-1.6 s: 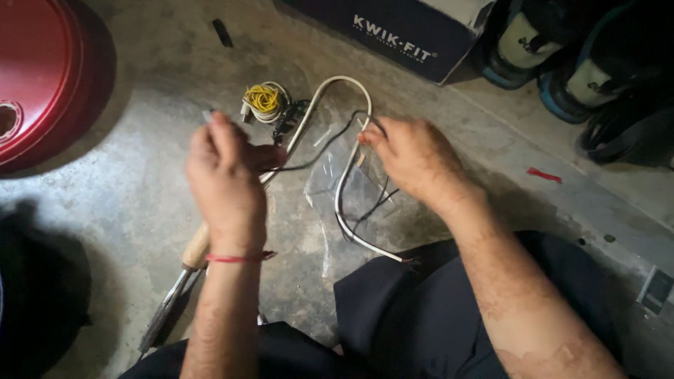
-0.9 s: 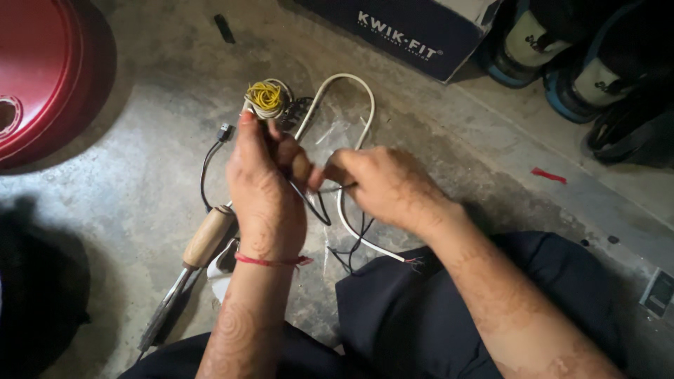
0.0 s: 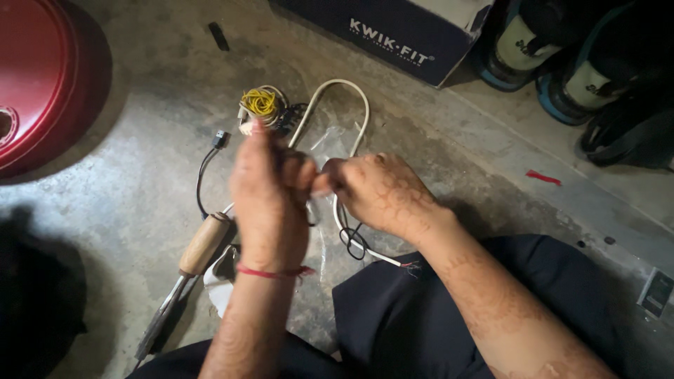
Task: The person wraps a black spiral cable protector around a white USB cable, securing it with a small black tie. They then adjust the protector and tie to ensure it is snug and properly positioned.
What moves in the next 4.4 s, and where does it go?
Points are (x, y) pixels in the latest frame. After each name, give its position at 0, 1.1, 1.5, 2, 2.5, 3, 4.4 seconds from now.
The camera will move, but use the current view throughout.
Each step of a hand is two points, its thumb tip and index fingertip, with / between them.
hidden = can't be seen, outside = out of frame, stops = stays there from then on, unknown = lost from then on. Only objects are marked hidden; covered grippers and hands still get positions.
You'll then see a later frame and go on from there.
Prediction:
thin black USB cable with coiled end: (319, 189) (354, 183) (357, 190) (231, 139) (278, 169) (320, 178) (326, 126)
left hand: (251, 123)/(277, 152) (374, 186)/(357, 195) (376, 200)/(361, 210) (159, 128)/(183, 140) (259, 123)/(274, 143) (296, 134)/(317, 168) (300, 124)/(293, 109)
right hand: (335, 186)/(333, 181) (340, 157)/(342, 150) (335, 163)/(339, 157) (358, 148)/(351, 150) (375, 160)/(381, 108) (343, 163)/(326, 136) (342, 138)/(337, 117)

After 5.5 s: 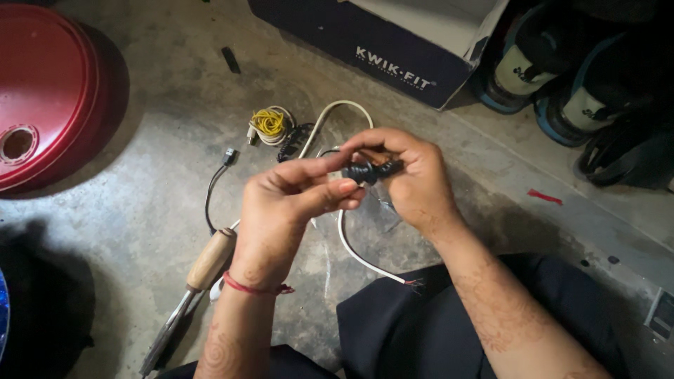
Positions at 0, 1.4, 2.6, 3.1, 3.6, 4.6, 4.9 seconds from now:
thin black USB cable with coiled end: (366, 172) (362, 171) (372, 175) (390, 201) (402, 189) (342, 141) (339, 148)
left hand: (339, 179)/(341, 156) (344, 179)/(340, 150) (364, 198)/(348, 212) (378, 225)/(365, 229) (388, 216)/(376, 216) (328, 164)/(322, 155) (340, 174)/(324, 186)
right hand: (364, 164)/(350, 146) (370, 213)/(343, 142) (380, 180)/(353, 169) (375, 186)/(363, 178) (386, 165)/(373, 163) (343, 170)/(340, 166) (342, 169)/(344, 166)

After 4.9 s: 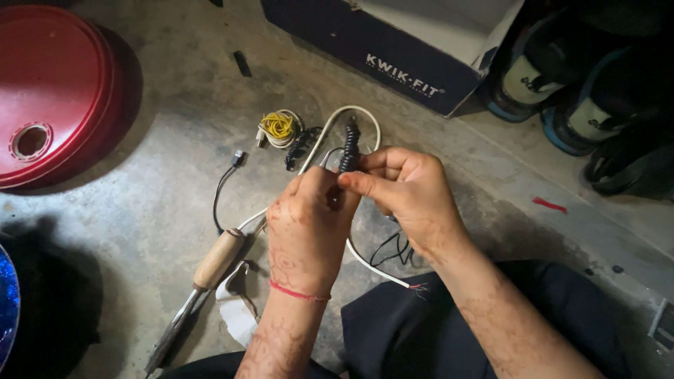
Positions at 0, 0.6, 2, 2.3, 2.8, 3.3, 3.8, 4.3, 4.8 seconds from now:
thin black USB cable with coiled end: (350, 155) (358, 154) (350, 196) (355, 184) (352, 184) (350, 180) (355, 172) (354, 181) (357, 181)
left hand: (350, 181)/(333, 192) (347, 190)/(341, 170) (339, 207)/(339, 176) (355, 194)/(344, 191) (355, 197)/(339, 198) (353, 193)/(338, 197) (361, 178)/(354, 194) (331, 165)/(351, 209) (346, 165)/(360, 191)
right hand: (351, 176)/(353, 172) (357, 173)/(355, 162) (357, 194)/(350, 180) (367, 182)/(367, 171) (367, 185)/(364, 172) (363, 190)/(357, 182) (378, 174)/(381, 171) (380, 179)/(350, 164) (366, 174)/(353, 165)

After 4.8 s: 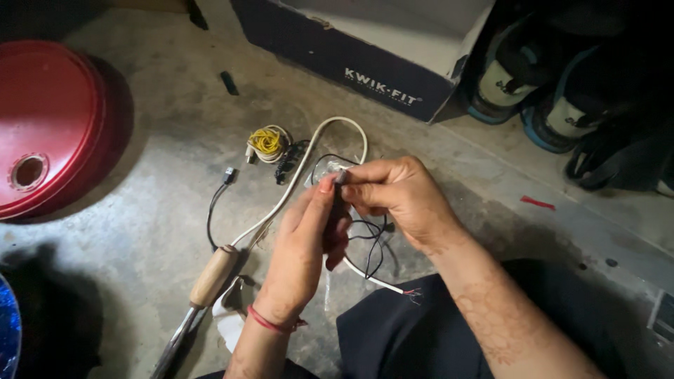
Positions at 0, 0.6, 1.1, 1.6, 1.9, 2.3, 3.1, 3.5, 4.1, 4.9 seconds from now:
thin black USB cable with coiled end: (339, 197) (335, 186) (342, 190) (353, 202) (346, 204) (347, 201) (342, 193) (352, 198) (356, 213) (350, 197)
left hand: (326, 183)/(343, 206) (339, 195)/(334, 190) (334, 194)/(352, 205) (335, 202)/(359, 220) (327, 201)/(354, 224) (327, 198)/(360, 224) (348, 201)/(341, 187) (353, 205)/(354, 200) (338, 205)/(366, 222) (339, 193)/(352, 183)
right hand: (348, 189)/(336, 181) (351, 181)/(341, 177) (360, 181)/(353, 183) (375, 193)/(367, 191) (369, 198)/(347, 177) (362, 195)/(350, 188) (362, 182)/(358, 182) (370, 190)/(366, 183) (376, 202)/(372, 198) (364, 186)/(354, 179)

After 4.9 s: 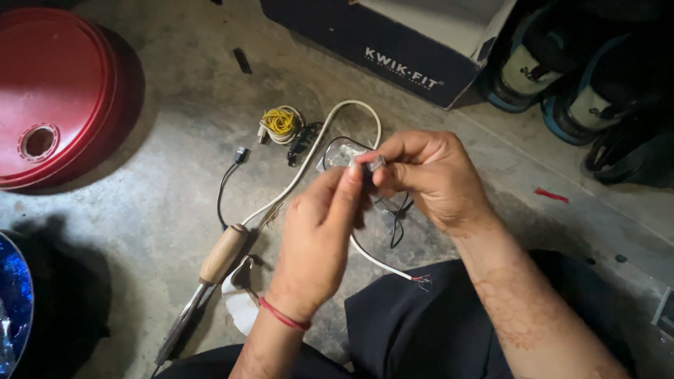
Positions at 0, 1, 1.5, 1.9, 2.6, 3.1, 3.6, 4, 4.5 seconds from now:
thin black USB cable with coiled end: (369, 179) (375, 180) (377, 183) (359, 165) (367, 172) (374, 183) (376, 189) (364, 174) (357, 163)
left hand: (359, 174)/(371, 165) (371, 184)/(384, 190) (356, 184)/(382, 203) (352, 174)/(363, 163) (351, 178)/(375, 179) (351, 181)/(384, 194) (356, 182)/(385, 205) (367, 176)/(370, 187) (362, 178)/(350, 156)
right hand: (384, 168)/(373, 161) (395, 174)/(387, 167) (396, 174)/(386, 169) (378, 172)/(365, 156) (392, 169)/(383, 163) (395, 178)/(365, 163) (395, 187)/(375, 171) (375, 176)/(365, 164) (373, 158)/(364, 151)

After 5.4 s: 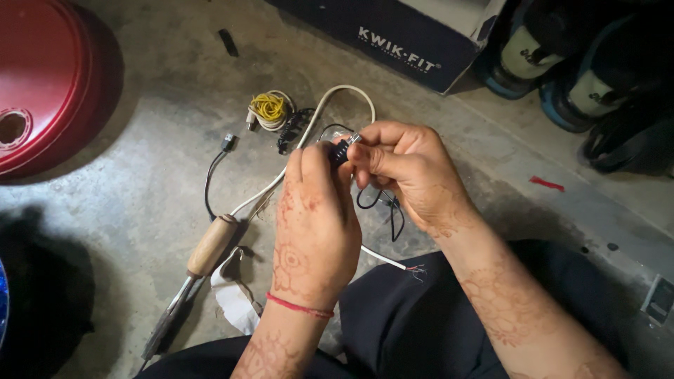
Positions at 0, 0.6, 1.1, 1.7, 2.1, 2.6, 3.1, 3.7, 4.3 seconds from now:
thin black USB cable with coiled end: (339, 154) (341, 155) (307, 179) (302, 208) (289, 224) (283, 198) (290, 171) (303, 158) (303, 192)
left hand: (346, 171)/(336, 149) (348, 168)/(336, 160) (313, 189)/(296, 195) (305, 216)/(298, 215) (294, 227)/(288, 228) (292, 199)/(285, 201) (299, 173)/(291, 172) (310, 161)/(302, 161) (312, 197)/(304, 186)
right hand: (357, 147)/(346, 149) (357, 150)/(351, 156) (325, 173)/(318, 182) (316, 207)/(309, 214) (301, 219)/(295, 226) (294, 189)/(291, 204) (302, 163)/(298, 176) (313, 152)/(308, 164) (316, 190)/(307, 183)

